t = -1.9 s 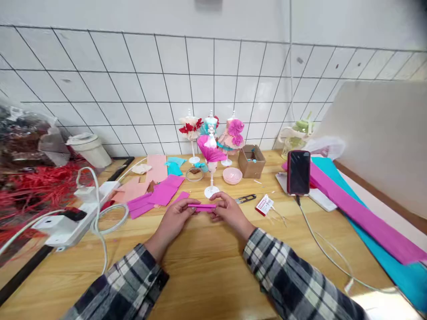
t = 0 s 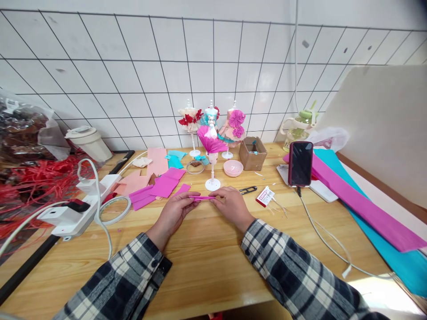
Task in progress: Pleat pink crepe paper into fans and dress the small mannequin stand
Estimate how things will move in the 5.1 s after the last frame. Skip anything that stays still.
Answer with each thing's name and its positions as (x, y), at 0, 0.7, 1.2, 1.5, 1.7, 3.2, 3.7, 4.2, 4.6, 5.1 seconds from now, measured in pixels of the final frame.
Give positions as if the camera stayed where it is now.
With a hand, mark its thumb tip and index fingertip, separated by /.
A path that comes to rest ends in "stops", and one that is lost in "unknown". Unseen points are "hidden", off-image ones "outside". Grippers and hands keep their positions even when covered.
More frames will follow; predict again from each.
folded magenta crepe paper strip: (202, 198) (200, 198) (203, 202) (201, 197) (199, 198) (192, 194) (189, 192) (189, 188) (197, 190) (198, 193)
black thread snips: (248, 190) (248, 190) (248, 190) (248, 190) (248, 190) (248, 190) (232, 189) (214, 190) (218, 190) (218, 192)
left hand: (196, 199)/(198, 195) (201, 199)/(200, 198) (200, 198)/(199, 201) (205, 200)/(203, 198) (206, 201)/(204, 202) (200, 196)/(197, 196) (196, 194)/(193, 194) (195, 190)/(194, 190) (206, 191)/(203, 193) (205, 197)/(204, 194)
right hand: (210, 200)/(208, 197) (209, 201)/(208, 197) (210, 202)/(208, 202) (208, 201)/(207, 202) (207, 202)/(206, 202) (259, 195)/(247, 201) (236, 190)/(232, 191) (205, 192)/(205, 194) (208, 194)/(210, 198) (208, 197)/(210, 200)

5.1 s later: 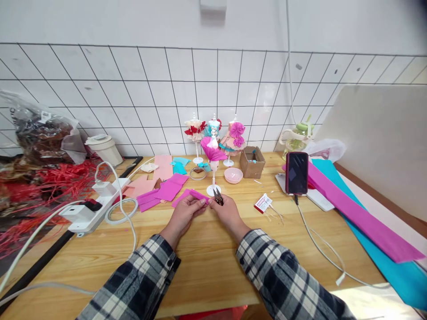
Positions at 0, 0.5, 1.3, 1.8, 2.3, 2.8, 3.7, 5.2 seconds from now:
folded magenta crepe paper strip: (199, 196) (197, 198) (187, 196) (184, 196) (184, 196) (185, 196) stops
black thread snips: (218, 196) (216, 198) (206, 215) (205, 210) (205, 215) (209, 207) (214, 216) (210, 209)
left hand: (206, 200)/(205, 198) (206, 202)/(204, 202) (196, 199)/(194, 198) (193, 197)/(191, 197) (193, 197)/(191, 197) (194, 198)/(192, 198) stops
right hand: (209, 200)/(211, 204) (207, 202)/(209, 205) (207, 202)/(202, 216) (200, 212)/(203, 217) (201, 208)/(199, 219) (204, 207)/(201, 210) (208, 203)/(208, 214) (205, 211)/(202, 213)

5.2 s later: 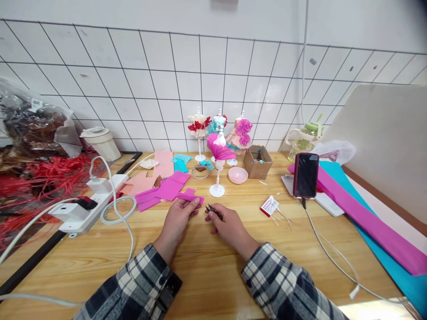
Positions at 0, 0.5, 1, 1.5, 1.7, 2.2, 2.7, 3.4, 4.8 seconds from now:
black thread snips: (214, 212) (207, 209) (208, 209) (208, 210) (208, 210) (208, 210) (207, 211) stops
right hand: (209, 213)/(206, 215) (209, 212)/(210, 221) (210, 211)/(210, 221) (209, 212)/(210, 223) (210, 211)/(210, 222) (208, 211)/(210, 222) (210, 211)/(210, 224) (209, 212)/(211, 224) (208, 214)/(212, 227)

